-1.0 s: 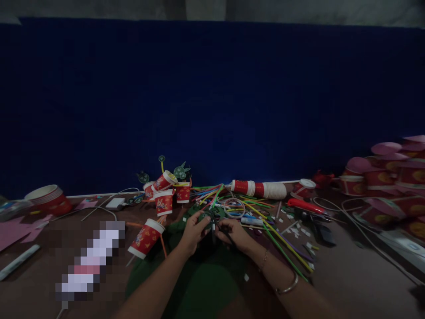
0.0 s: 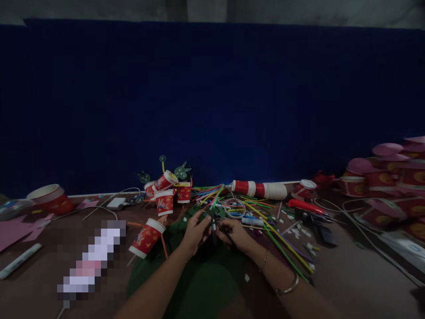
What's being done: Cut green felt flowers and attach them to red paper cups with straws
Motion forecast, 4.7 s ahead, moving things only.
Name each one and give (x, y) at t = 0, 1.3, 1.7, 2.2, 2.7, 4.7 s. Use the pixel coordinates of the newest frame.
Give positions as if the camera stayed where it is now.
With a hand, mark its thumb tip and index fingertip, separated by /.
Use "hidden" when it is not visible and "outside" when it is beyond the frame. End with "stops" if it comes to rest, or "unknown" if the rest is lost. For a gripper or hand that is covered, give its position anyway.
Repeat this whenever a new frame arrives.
black-handled scissors: (223, 229) (244, 214) (243, 212) (242, 214) (243, 215) (230, 235)
green felt flower cutout: (212, 214) (218, 232) (214, 256) stops
left hand: (211, 216)/(210, 215) (221, 224)/(219, 230) (216, 246)/(206, 247) (228, 236)/(231, 231) (214, 214)/(212, 214) (200, 241)/(200, 231)
right hand: (215, 235)/(218, 236) (244, 204)/(246, 200) (242, 203)/(243, 203) (240, 204)/(241, 203) (237, 207)/(239, 203) unknown

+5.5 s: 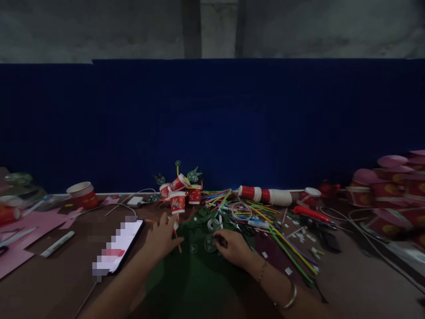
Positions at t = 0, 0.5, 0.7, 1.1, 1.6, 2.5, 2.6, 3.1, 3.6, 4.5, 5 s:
red paper cup with orange straws: (170, 232) (171, 228) (181, 231) (194, 223) (189, 222) (184, 217) stops
white marker pen: (221, 223) (221, 223) (221, 223) (221, 223) (221, 223) (216, 221) (216, 219) (221, 215) stops
left hand: (178, 235)/(177, 215) (171, 232)/(171, 225) (178, 228)/(177, 228) (197, 210)/(193, 214) (186, 201)/(184, 194) (192, 192)/(196, 187) stops
right hand: (218, 241)/(213, 236) (220, 235)/(216, 236) (221, 234)/(216, 233) (242, 214)/(243, 203) (235, 216)/(233, 208) (223, 224)/(221, 220) (226, 233)/(222, 223) (230, 216)/(226, 213) (231, 242)/(219, 234) (234, 238)/(224, 235) (232, 232)/(229, 231)

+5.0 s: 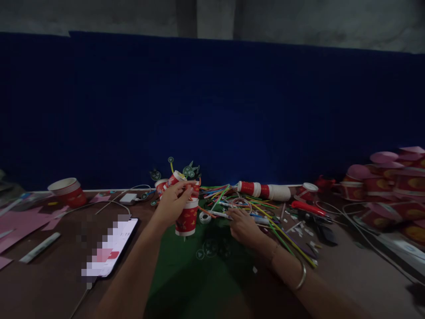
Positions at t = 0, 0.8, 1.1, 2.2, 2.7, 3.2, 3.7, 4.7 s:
red paper cup with orange straws: (187, 217) (185, 216) (181, 213) stops
white marker pen: (220, 214) (220, 214) (220, 214) (220, 214) (220, 214) (220, 214) (218, 201) hidden
small white tape roll: (205, 217) (205, 217) (205, 217) (205, 217) (206, 215) (221, 204) hidden hidden
left hand: (194, 188)/(197, 184) (192, 186)/(194, 183) (186, 184)/(188, 180) stops
right hand: (232, 229)/(228, 228) (206, 239)/(201, 233) (222, 222)/(218, 220) (237, 211)/(233, 210) (210, 220)/(207, 214) (230, 208)/(226, 204) (228, 204)/(226, 202) (201, 218)/(199, 219)

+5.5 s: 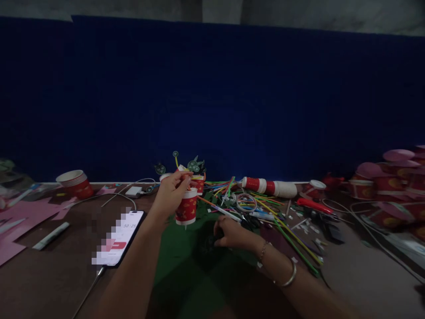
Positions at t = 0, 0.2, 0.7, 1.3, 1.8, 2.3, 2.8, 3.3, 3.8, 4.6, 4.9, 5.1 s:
red paper cup with orange straws: (186, 206) (187, 206) (186, 207) (185, 207) (187, 207) (194, 218) (206, 237) (200, 240) (217, 245) (230, 247) stops
left hand: (192, 178)/(194, 174) (192, 178)/(193, 174) (192, 178)/(193, 174) (191, 177)/(193, 173) (192, 177)/(193, 173) (200, 184)/(202, 182) (212, 207)/(211, 207) (212, 209)/(210, 207) (218, 215)/(214, 212) (211, 204)/(211, 212) (210, 200)/(211, 201) (223, 197)/(225, 186)
right hand: (217, 246)/(216, 236) (209, 229)/(210, 228) (227, 234)/(224, 232) (231, 236)/(232, 235) (257, 231)/(257, 233) (265, 241)/(259, 240) (267, 249)/(260, 246) (260, 243)/(254, 243) (251, 205)/(246, 205) (255, 207)/(252, 205) (248, 201)/(247, 203) (239, 193)/(238, 195)

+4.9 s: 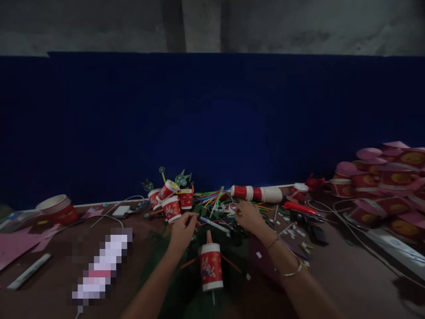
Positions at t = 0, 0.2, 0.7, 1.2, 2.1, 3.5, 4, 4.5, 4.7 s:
white tape strip: hidden (221, 200) (215, 207) (214, 215) (215, 213) (210, 213) (212, 214) (209, 223) (207, 222)
left hand: (197, 216)/(199, 216) (209, 212)/(211, 200) (211, 217)/(216, 211) (206, 216)/(210, 209) (213, 218)/(216, 215) (208, 213)/(209, 214) (211, 218)/(214, 216) (210, 238)/(211, 215) (209, 235)/(206, 213)
right hand: (236, 213)/(235, 214) (225, 206)/(224, 208) (220, 216)/(216, 215) (220, 221)/(223, 230) (220, 218)/(216, 221) (227, 212)/(224, 212) (217, 216)/(217, 220) (215, 226)/(215, 232) (214, 227)/(215, 233)

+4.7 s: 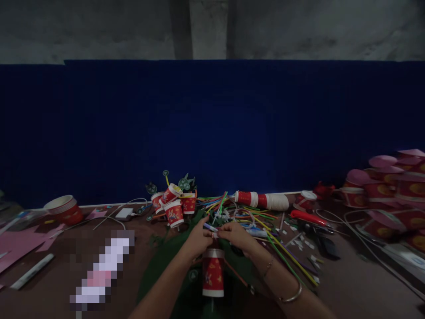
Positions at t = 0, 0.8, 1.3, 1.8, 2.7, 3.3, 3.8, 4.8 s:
red paper cup with orange straws: (213, 273) (220, 272) (222, 270) (222, 261) (222, 264) (213, 259) (212, 255) (215, 262)
left hand: (213, 242)/(210, 218) (214, 234)/(212, 216) (215, 231)/(212, 211) (221, 232)/(218, 226) (217, 227)/(216, 234) (215, 228)/(216, 228) (211, 232)/(216, 232) (213, 236)/(218, 238)
right hand: (218, 234)/(219, 240) (221, 231)/(221, 237) (221, 229)/(218, 233) (218, 226)/(219, 229) (218, 225)/(217, 229) (221, 223)/(220, 224) (221, 226)/(219, 232) (222, 227)/(221, 236)

